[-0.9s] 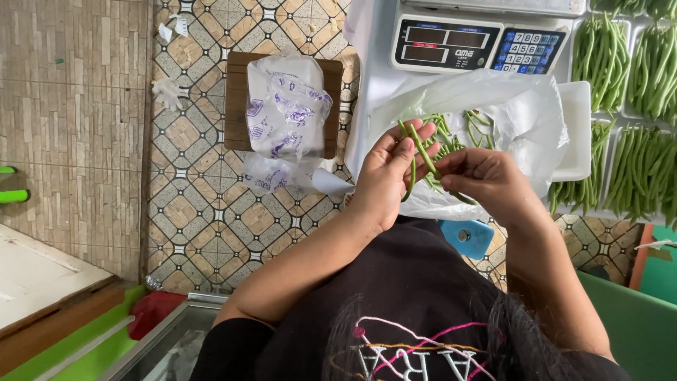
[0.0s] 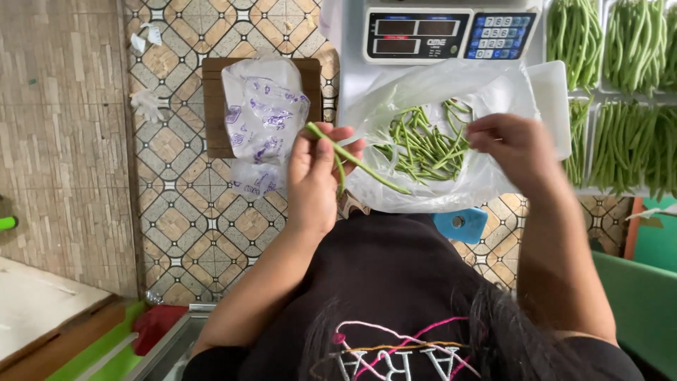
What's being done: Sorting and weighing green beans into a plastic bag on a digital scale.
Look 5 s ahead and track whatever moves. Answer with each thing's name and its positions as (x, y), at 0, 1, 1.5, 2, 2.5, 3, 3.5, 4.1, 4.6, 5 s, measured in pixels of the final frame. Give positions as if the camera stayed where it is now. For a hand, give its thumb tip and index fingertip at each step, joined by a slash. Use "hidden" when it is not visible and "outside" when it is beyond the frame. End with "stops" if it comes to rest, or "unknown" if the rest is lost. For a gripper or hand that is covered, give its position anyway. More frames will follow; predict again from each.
small bunch of green beans: (347, 158) (360, 175) (388, 174) (382, 157) (443, 53) outside outside outside hidden hidden
left hand: (327, 141)/(333, 132) (345, 157)/(351, 149) (370, 150)/(379, 139) (370, 144)/(379, 134) (399, 84)/(391, 59) (313, 154)/(317, 149) (310, 170)/(312, 163) (314, 182)/(314, 176) (316, 183)/(317, 177) (316, 186)/(318, 180)
right hand: (468, 140)/(465, 128) (423, 133)/(422, 129) (384, 168)/(385, 158) (376, 172)/(381, 146) (447, 62)/(436, 44) outside outside outside outside outside

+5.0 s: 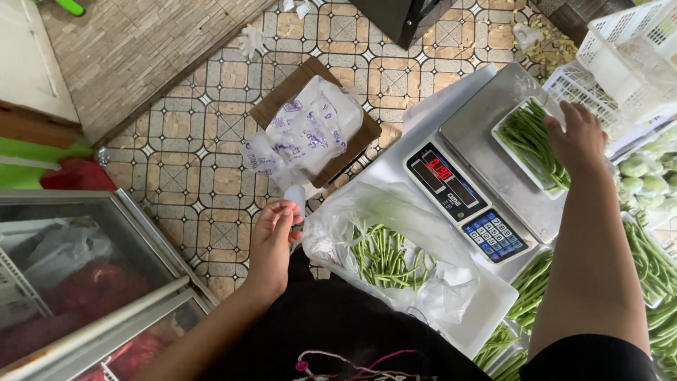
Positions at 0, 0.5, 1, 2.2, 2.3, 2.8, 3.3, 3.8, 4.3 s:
translucent plastic bag of green beans: (387, 252) (387, 252) (387, 252) (408, 260) (408, 259) (411, 264) stops
left hand: (287, 211)/(293, 208) (290, 207)/(296, 206) (330, 217)/(328, 208) (334, 250)/(368, 235) (333, 249)/(368, 234) (324, 254)/(361, 235) (320, 255)/(358, 240) (323, 256)/(353, 232) (373, 284)/(391, 277)
right hand: (549, 116)/(561, 102) (560, 114)/(581, 92) (404, 269)/(406, 265) (394, 276)/(398, 253) (392, 271)/(387, 251) (411, 278)/(403, 266) (380, 288)/(400, 275) (406, 274)/(413, 268) (421, 277)/(422, 270)

